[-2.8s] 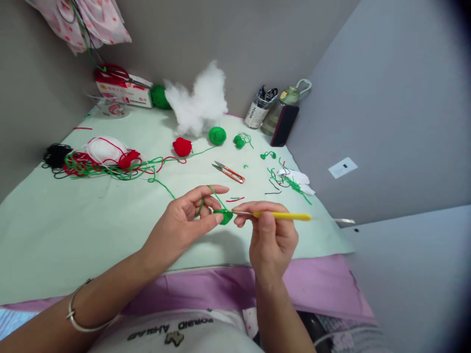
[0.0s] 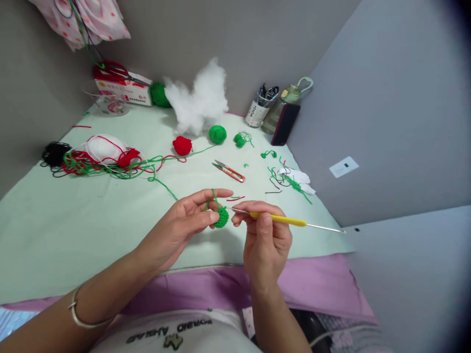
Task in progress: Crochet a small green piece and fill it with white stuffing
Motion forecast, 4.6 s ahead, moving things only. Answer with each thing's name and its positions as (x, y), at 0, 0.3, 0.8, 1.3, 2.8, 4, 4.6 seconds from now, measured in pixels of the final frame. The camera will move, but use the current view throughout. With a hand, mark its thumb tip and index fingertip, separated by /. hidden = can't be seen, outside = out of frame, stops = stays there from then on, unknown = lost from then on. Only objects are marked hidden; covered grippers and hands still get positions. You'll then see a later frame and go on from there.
yellow-handled crochet hook: (278, 219) (270, 218) (273, 208) (276, 233) (272, 206) (268, 211) (273, 233)
left hand: (223, 211)/(230, 193) (228, 215)/(231, 188) (227, 212)/(227, 186) (220, 214)/(223, 186) (226, 212)/(231, 194) (227, 212)/(232, 197) (224, 212)/(232, 200)
right hand: (263, 212)/(246, 210) (255, 212)/(239, 209) (264, 203)/(251, 208) (245, 222)/(230, 218) (259, 203)/(244, 207) (256, 209)/(240, 207) (255, 223)/(242, 214)

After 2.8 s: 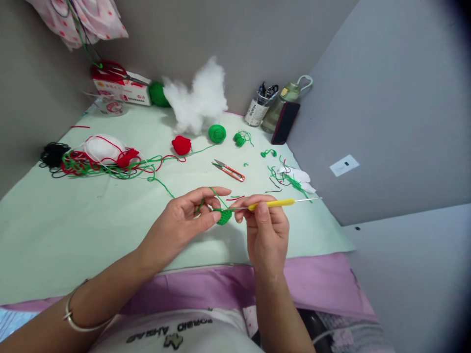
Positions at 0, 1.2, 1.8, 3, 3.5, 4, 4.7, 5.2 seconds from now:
yellow-handled crochet hook: (272, 204) (268, 209) (273, 232) (281, 215) (278, 223) (277, 207) (282, 225) (237, 257)
right hand: (259, 202)/(244, 206) (256, 207)/(240, 205) (255, 222)/(242, 212) (271, 210)/(253, 208) (262, 216)/(246, 210) (269, 203)/(253, 206) (259, 219)/(241, 217) (225, 226)/(215, 217)

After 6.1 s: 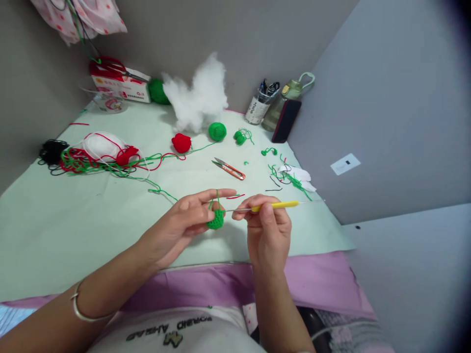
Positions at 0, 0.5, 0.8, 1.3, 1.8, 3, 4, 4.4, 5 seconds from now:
yellow-handled crochet hook: (275, 206) (272, 212) (274, 204) (236, 257) (269, 214) (249, 255) (266, 221) (273, 205) (237, 257)
small green crochet piece: (216, 219) (229, 217) (225, 216) (219, 210) (223, 215) (221, 212) (226, 219) (224, 219) (221, 211)
left hand: (224, 211)/(234, 192) (231, 217)/(234, 193) (228, 216)/(230, 192) (228, 213)/(227, 183) (231, 211)/(232, 190) (228, 211)/(228, 186) (230, 210)/(234, 191) (230, 218)/(235, 196) (224, 214)/(226, 185)
right hand: (266, 202)/(252, 206) (252, 208)/(242, 207) (261, 202)/(248, 208) (231, 224)/(217, 216) (248, 208)/(236, 206) (232, 224)/(221, 217) (246, 211)/(236, 210) (258, 203)/(246, 207) (228, 223)/(216, 217)

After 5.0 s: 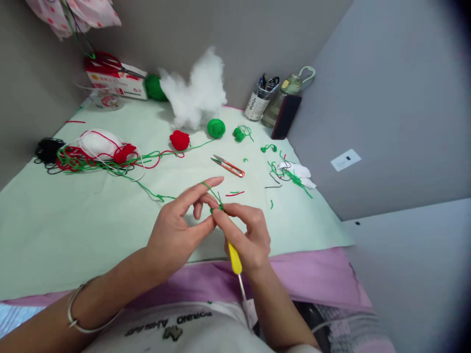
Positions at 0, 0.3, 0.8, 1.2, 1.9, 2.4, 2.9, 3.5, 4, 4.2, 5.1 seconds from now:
yellow-handled crochet hook: (234, 255) (280, 216) (271, 202) (266, 209) (264, 247) (266, 218) (262, 214) (275, 211) (250, 254) (277, 211) (271, 203)
small green crochet piece: (218, 209) (220, 210) (215, 217) (227, 219) (219, 211) (223, 214) (225, 216) (218, 213) (222, 218) stops
left hand: (221, 212)/(223, 182) (225, 206)/(229, 186) (224, 211)/(235, 195) (229, 213)/(236, 195) (224, 211)/(228, 190) (229, 210)/(232, 189) (227, 209)/(234, 191) (219, 214)/(229, 194) (227, 208)/(231, 188) (228, 208)/(233, 188) (227, 212)/(223, 180)
right hand: (225, 221)/(213, 215) (258, 209)/(244, 208) (259, 200)/(246, 206) (249, 205)/(237, 206) (232, 224)/(221, 216) (241, 210)/(231, 206) (245, 206)/(235, 205) (254, 207)/(239, 208) (235, 220)/(224, 212) (256, 207)/(243, 206) (255, 200)/(240, 202)

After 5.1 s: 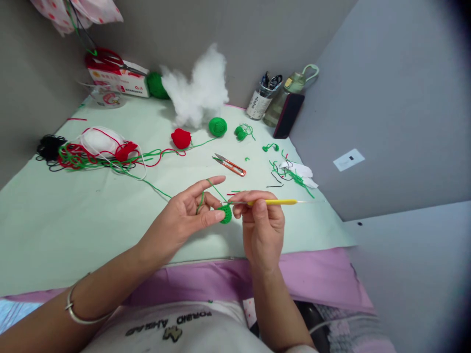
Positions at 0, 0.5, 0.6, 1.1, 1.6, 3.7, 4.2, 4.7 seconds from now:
yellow-handled crochet hook: (273, 202) (275, 223) (259, 251) (337, 256) hidden (188, 183) (183, 182) (195, 211)
small green crochet piece: (224, 214) (217, 208) (215, 206) (212, 234) (195, 309) (172, 182) (166, 179) (109, 219)
left hand: (228, 210)/(224, 178) (219, 210)/(220, 179) (218, 210)/(220, 179) (230, 228)/(234, 187) unknown
right hand: (257, 198)/(241, 201) (245, 215)/(230, 214) (230, 224)/(219, 218) (278, 234)/(260, 233) unknown

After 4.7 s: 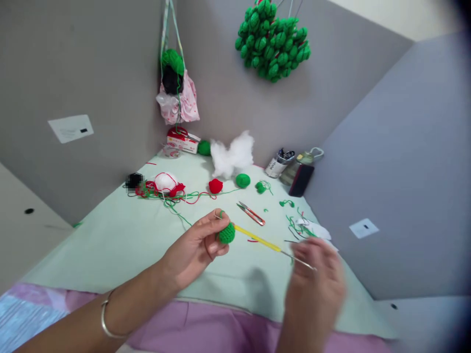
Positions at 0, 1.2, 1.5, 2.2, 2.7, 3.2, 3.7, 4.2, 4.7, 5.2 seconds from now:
yellow-handled crochet hook: (257, 238) (292, 249) (298, 250) (280, 289) (303, 261) (295, 248) (295, 251) (302, 266) (301, 278) (298, 280)
small green crochet piece: (227, 232) (250, 250) (252, 252) (246, 247) (248, 247) (250, 251) (255, 256) (248, 252) (247, 249) (247, 247)
left hand: (231, 220)/(222, 224) (254, 251)/(257, 231) (256, 250)/(259, 234) (250, 248)/(253, 229) (254, 241)/(255, 228) (256, 248)/(265, 237) (258, 253)/(263, 236) (253, 252)/(257, 235) (246, 251)/(256, 243) (246, 249)/(258, 233)
right hand: (297, 256)/(297, 240) (283, 244)/(270, 245) (288, 245)/(276, 248) (263, 263)/(254, 251) (288, 253)/(276, 249) (290, 243)/(279, 248) (287, 247)/(274, 249) (282, 258)/(270, 254) (274, 263)/(265, 256) (271, 263)/(262, 256)

